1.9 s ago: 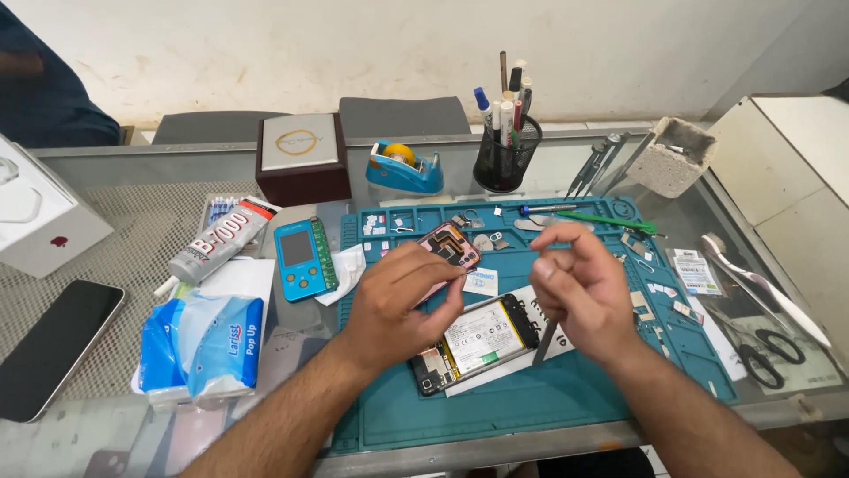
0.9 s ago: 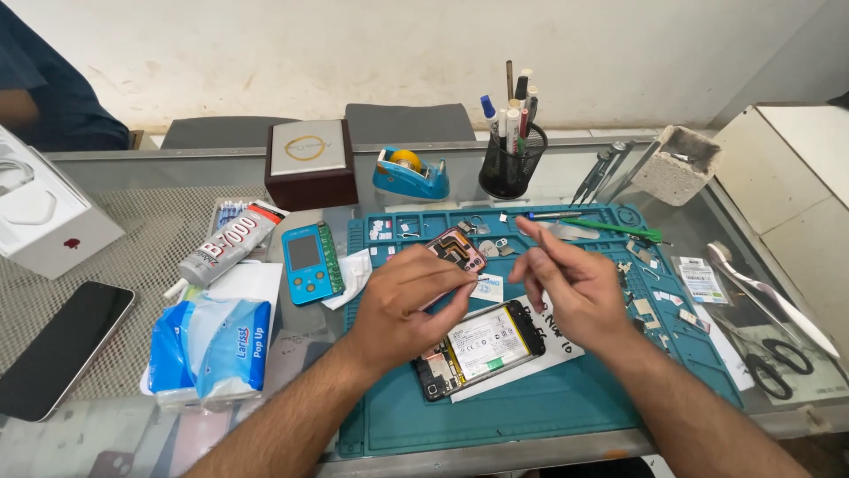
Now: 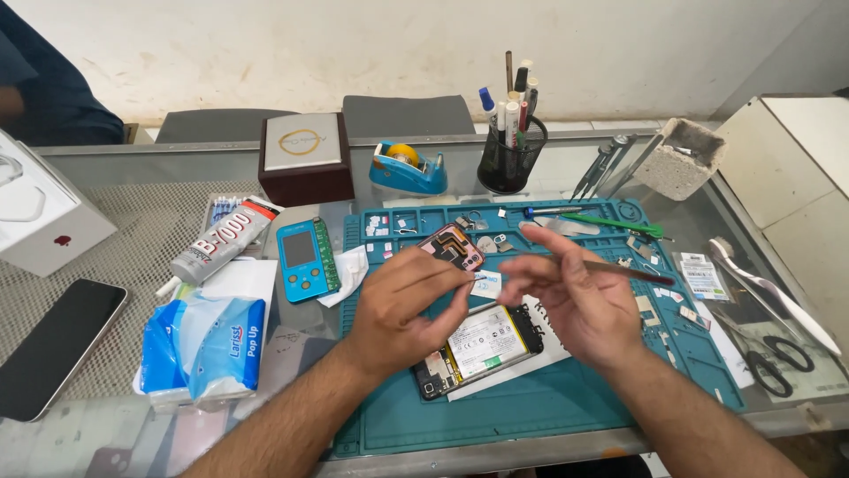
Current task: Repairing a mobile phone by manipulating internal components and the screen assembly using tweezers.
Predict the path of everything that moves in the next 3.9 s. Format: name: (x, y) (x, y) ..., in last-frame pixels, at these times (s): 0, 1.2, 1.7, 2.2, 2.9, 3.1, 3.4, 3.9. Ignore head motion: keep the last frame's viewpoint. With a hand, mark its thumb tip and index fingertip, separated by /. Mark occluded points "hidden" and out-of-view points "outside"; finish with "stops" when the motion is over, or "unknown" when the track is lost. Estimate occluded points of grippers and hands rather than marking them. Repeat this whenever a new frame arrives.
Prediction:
metal tweezers: (624, 271) (574, 276) (571, 272) (570, 286) (587, 294) stops
tiny thin phone component: (479, 278) (489, 291) (486, 287) (492, 295) (496, 302) stops
left hand: (472, 284)/(472, 281) (480, 289)/(483, 301) (476, 288)/(482, 298) (488, 296)/(494, 296) (492, 307)/(492, 311) (491, 306)/(496, 310) stops
right hand: (570, 258)/(524, 230) (535, 272)/(510, 281) (541, 267)/(513, 274) (529, 278)/(507, 277) (554, 285)/(529, 301) stops

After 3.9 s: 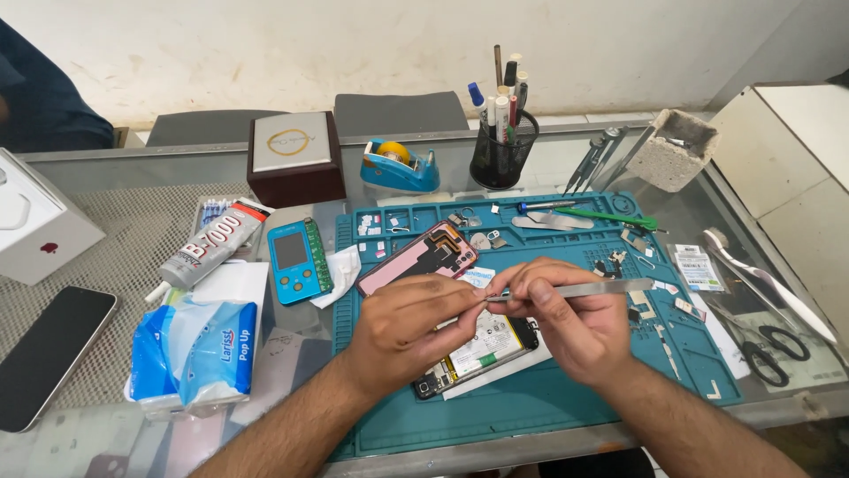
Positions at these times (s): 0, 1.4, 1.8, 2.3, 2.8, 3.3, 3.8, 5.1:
right hand: (540, 283)/(518, 303) (544, 277)/(520, 294) (544, 276)/(521, 295) (536, 282)/(513, 292) (542, 276)/(519, 285) (537, 284)/(511, 293) stops

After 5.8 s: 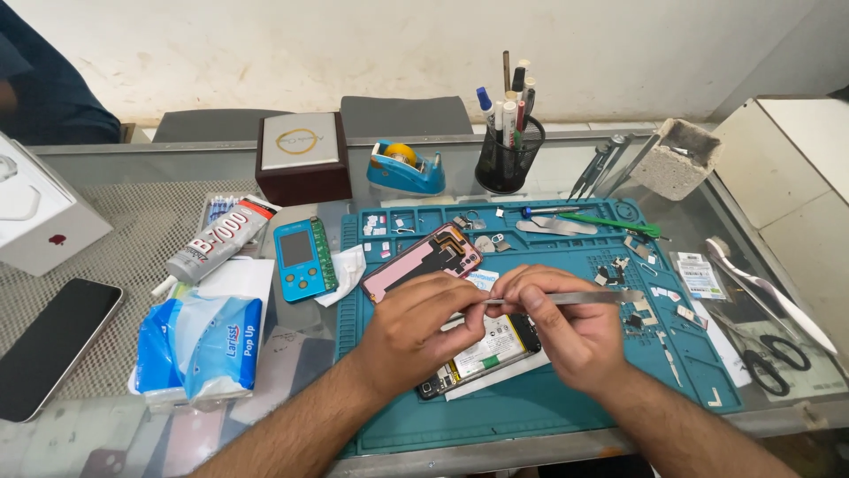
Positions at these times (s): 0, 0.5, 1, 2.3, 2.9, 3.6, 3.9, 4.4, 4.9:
metal tweezers: (568, 297) (571, 297) (576, 293) (575, 295) (578, 286) stops
tiny thin phone component: (487, 303) (487, 300) (490, 298) (490, 296) (487, 289) (488, 287) stops
left hand: (487, 302)/(488, 299) (485, 296)/(492, 297) (485, 295)/(492, 296) (483, 299)/(486, 296) (479, 295)/(482, 291) stops
right hand: (526, 294)/(509, 308) (527, 287)/(511, 307) (536, 283)/(516, 302) (533, 288)/(515, 294) (543, 279)/(520, 284) stops

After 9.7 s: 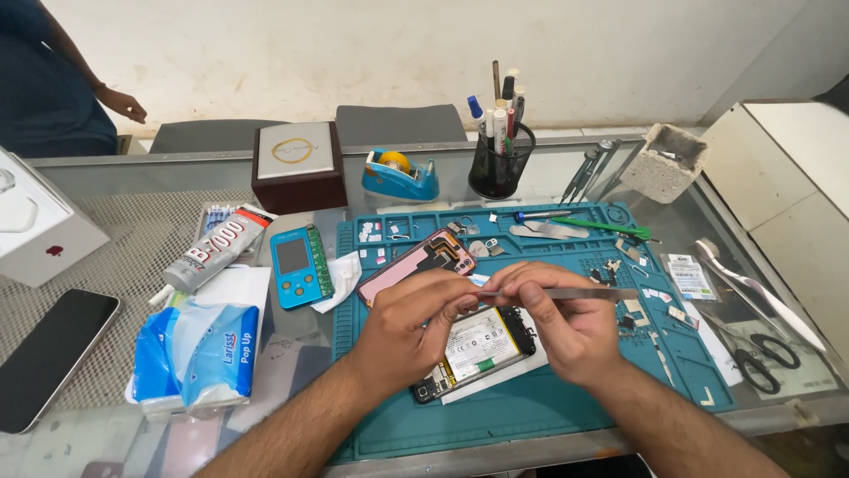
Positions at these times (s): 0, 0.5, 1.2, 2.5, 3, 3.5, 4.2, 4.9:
metal tweezers: (564, 293) (564, 295) (563, 294) (566, 291) (575, 289) (567, 290) (527, 307) (567, 290)
tiny thin phone component: (479, 293) (480, 295) (479, 294) (474, 290) (472, 285) (477, 291) (458, 294) (469, 279)
left hand: (466, 289)/(483, 291) (473, 295)/(487, 292) (469, 296)/(486, 297) (461, 285)/(478, 293) (461, 284)/(474, 295) (463, 289)/(479, 295) (453, 308)/(458, 300) (461, 285)/(468, 284)
right hand: (525, 282)/(508, 297) (523, 284)/(506, 300) (524, 284)/(506, 297) (526, 278)/(506, 293) (535, 276)/(513, 291) (524, 276)/(504, 291) (467, 300)/(466, 288) (517, 276)/(504, 264)

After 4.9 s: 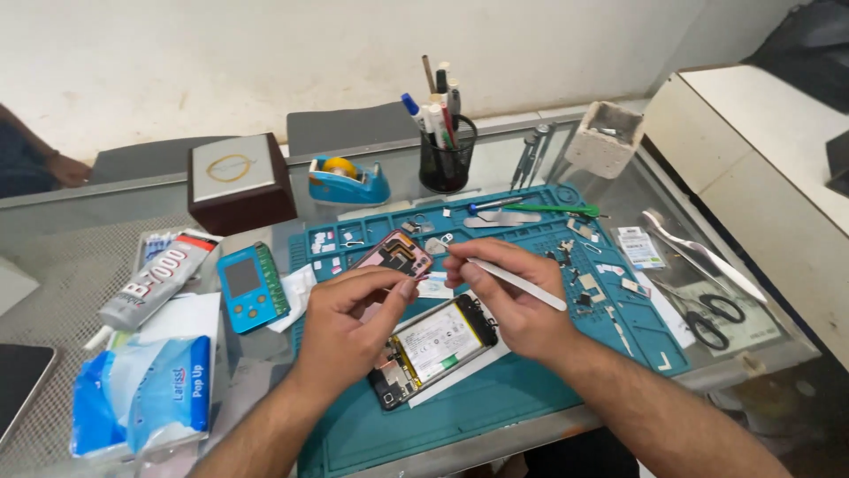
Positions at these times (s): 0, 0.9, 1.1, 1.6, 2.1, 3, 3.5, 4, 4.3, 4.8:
metal tweezers: (513, 279) (535, 271) (538, 256) (518, 259) (522, 267) (498, 304) (494, 331) (497, 333) (527, 288) (512, 289)
tiny thin phone component: (418, 278) (419, 269) (400, 257) hidden hidden (435, 289) (439, 299) (440, 304) (432, 300) (428, 301)
left hand: (411, 284)/(417, 282) (409, 274)/(418, 271) (388, 263)/(396, 254) (400, 316)/(406, 298) (345, 361)/(354, 350) (431, 298)/(429, 281) (435, 308)/(437, 296) (438, 315)/(436, 306) (427, 305)/(428, 297) (422, 306)/(427, 301)
right hand: (464, 270)/(451, 259) (486, 256)/(463, 265) (491, 236)/(468, 240) (477, 225)/(452, 234) (477, 234)/(454, 244) (452, 284)/(447, 267) (441, 309)/(443, 291) (446, 309)/(446, 294) (490, 279)/(458, 272) (477, 284)/(452, 299)

